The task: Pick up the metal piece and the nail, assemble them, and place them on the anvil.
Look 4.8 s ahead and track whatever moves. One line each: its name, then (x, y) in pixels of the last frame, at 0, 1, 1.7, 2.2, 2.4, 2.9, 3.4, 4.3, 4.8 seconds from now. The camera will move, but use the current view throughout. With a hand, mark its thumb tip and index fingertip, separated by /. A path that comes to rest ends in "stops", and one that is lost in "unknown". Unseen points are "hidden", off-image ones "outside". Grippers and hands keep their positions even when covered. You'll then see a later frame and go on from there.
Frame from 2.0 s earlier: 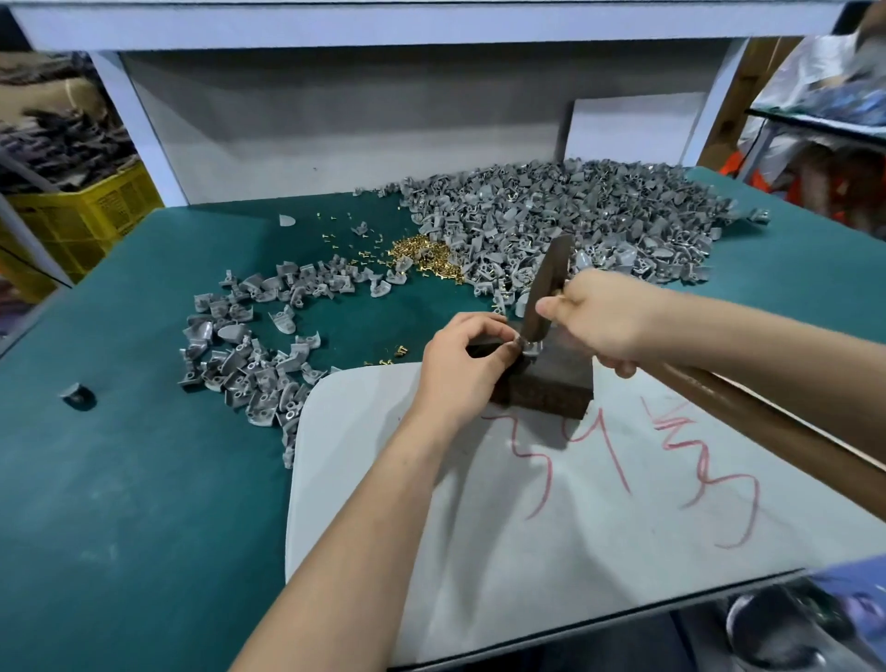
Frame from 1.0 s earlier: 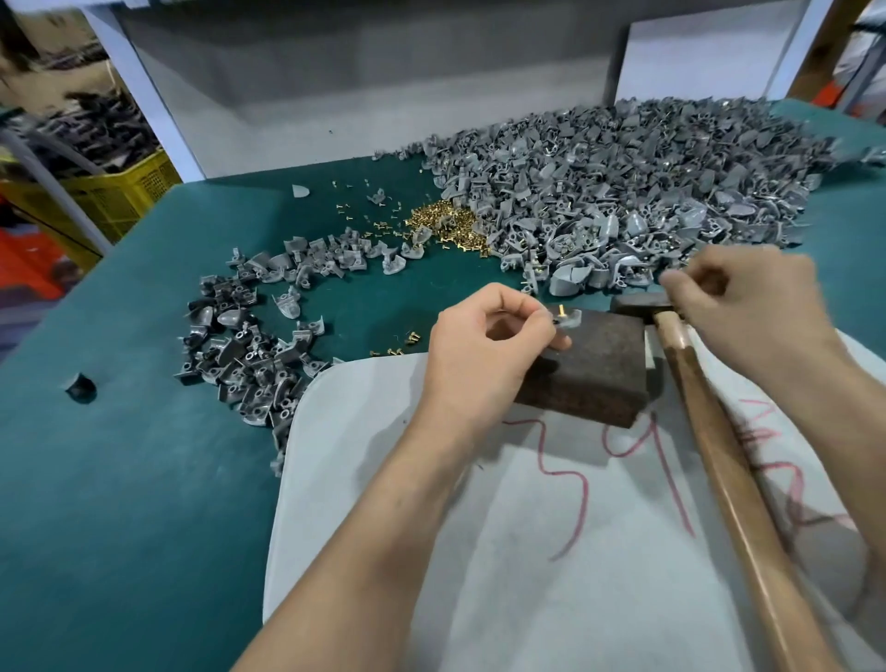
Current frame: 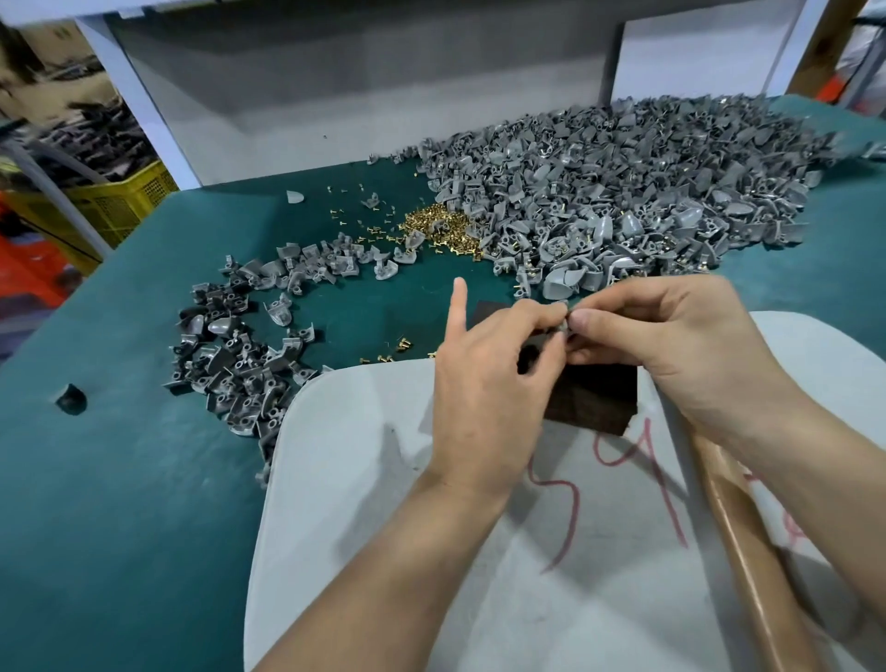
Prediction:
small grey piece with brass nail: (566, 324) (582, 336) (568, 310) (566, 315) (574, 321) (573, 342) (572, 340) (576, 312) (576, 287)
left hand: (563, 328)/(565, 318) (563, 338)/(562, 331) (554, 302)/(560, 294) (541, 303)/(560, 309) (556, 309)/(569, 318) (560, 321)/(561, 329) (554, 320)/(551, 330) (564, 321)/(552, 323) (569, 308)/(568, 280)
right hand: (566, 323)/(560, 320) (570, 333)/(574, 341) (589, 305)/(597, 307) (585, 310)/(561, 303) (580, 312)/(570, 314) (565, 339)/(569, 346) (568, 339)/(570, 350) (573, 285)/(583, 313) (578, 291)/(594, 334)

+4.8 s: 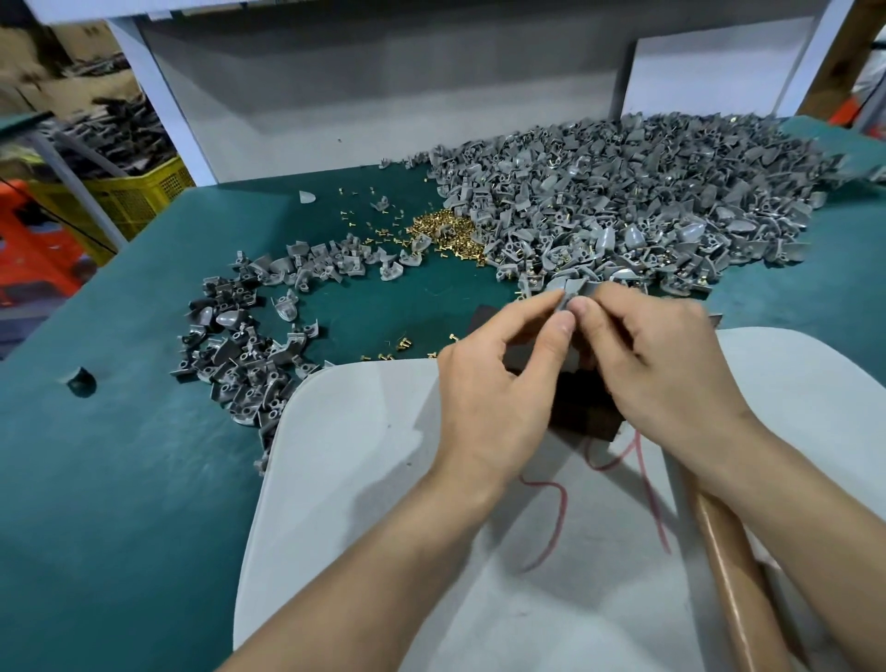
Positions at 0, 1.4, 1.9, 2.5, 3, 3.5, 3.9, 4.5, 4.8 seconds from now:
small grey piece with brass nail: (572, 294) (555, 315) (553, 310) (565, 299) (573, 290) (571, 294) (561, 295) (551, 311) (568, 299)
left hand: (564, 314)/(564, 287) (546, 327)/(556, 314) (546, 319)/(553, 309) (569, 323)/(556, 266) (560, 305)/(580, 294) (560, 310)/(568, 292) (549, 312)/(561, 285) (534, 313)/(548, 284) (554, 322)/(549, 298)
right hand: (573, 297)/(587, 339) (558, 305)/(577, 343) (557, 301)/(581, 349) (579, 293)/(579, 333) (589, 295)/(568, 281) (578, 303)/(569, 271) (568, 317)/(562, 273) (574, 309)/(563, 288) (578, 305)/(571, 279)

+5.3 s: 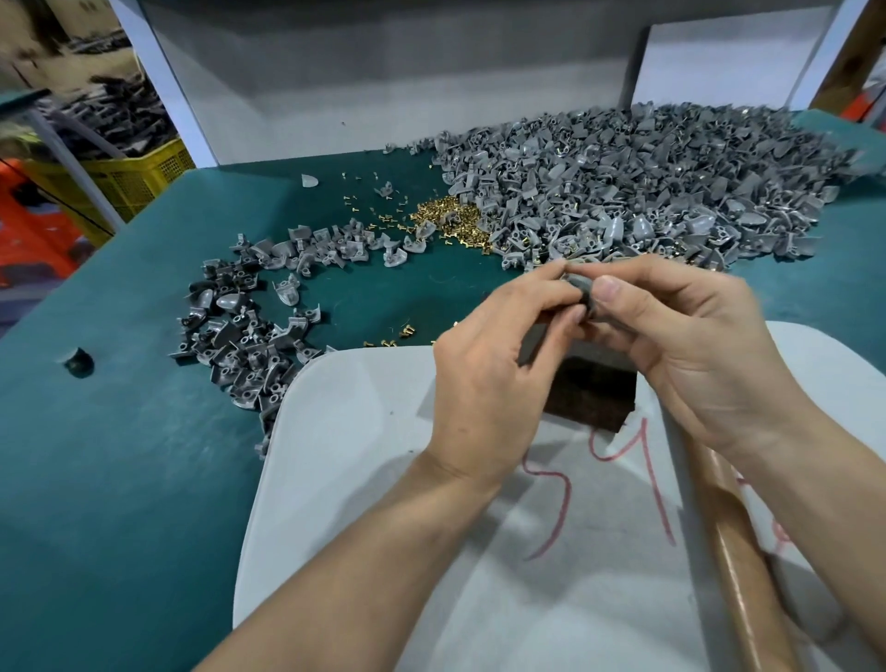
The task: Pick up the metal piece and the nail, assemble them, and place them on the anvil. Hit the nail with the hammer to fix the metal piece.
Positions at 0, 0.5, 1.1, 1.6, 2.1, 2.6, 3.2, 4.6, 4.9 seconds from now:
wooden-handled hammer: (714, 482) (714, 482) (714, 482) (714, 482) (714, 482) (714, 482) (839, 452) (762, 369) (737, 393)
small grey piece with brass nail: (581, 294) (575, 302) (587, 316) (579, 291) (582, 293) (578, 292) (547, 331) stops
left hand: (567, 308)/(567, 291) (560, 309)/(563, 299) (571, 313)/(576, 302) (578, 304)/(566, 277) (578, 309)/(585, 276) (577, 311)/(577, 283) (531, 330)/(536, 327) (529, 334)/(527, 330) (528, 332)/(526, 329)
right hand: (607, 289)/(571, 280) (587, 294)/(565, 298) (586, 293)/(575, 289) (598, 291)/(589, 297) (585, 312)/(588, 311) (580, 305)/(582, 310) (675, 357)/(694, 365) (602, 237)/(646, 253) (586, 270)/(624, 277)

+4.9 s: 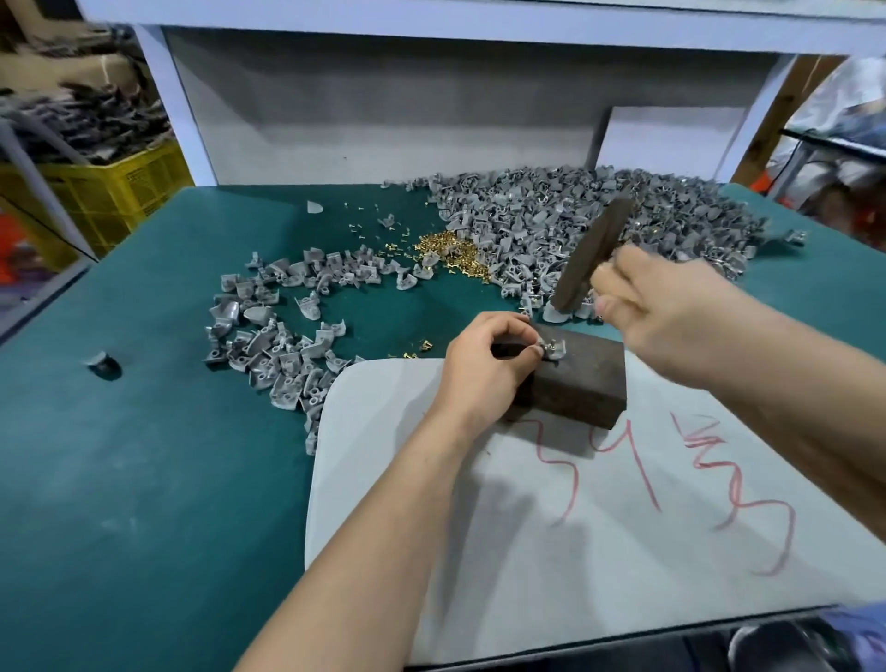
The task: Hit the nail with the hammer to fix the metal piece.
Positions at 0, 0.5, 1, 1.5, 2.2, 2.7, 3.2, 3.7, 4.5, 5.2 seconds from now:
wooden-handled hammer: (713, 381) (712, 395) (737, 437) (705, 459) (705, 459) (705, 459) (774, 427) (754, 413) (773, 412) (760, 455)
left hand: (535, 349)/(537, 345) (535, 350)/(535, 345) (544, 343)/(549, 347) (539, 349)/(545, 350) (547, 352)/(546, 342) (550, 349)/(546, 347) (552, 350)/(552, 351) (549, 352)/(552, 349) (546, 350)/(547, 350) (544, 345)/(557, 350)
right hand: (591, 300)/(622, 306) (588, 316)/(611, 312) (645, 345)/(659, 384) (564, 329)/(553, 328) (559, 341)/(560, 351) (558, 345)/(562, 345) (665, 384)/(673, 388) (614, 321)/(650, 336) (615, 311)/(653, 331) (662, 358)/(667, 382)

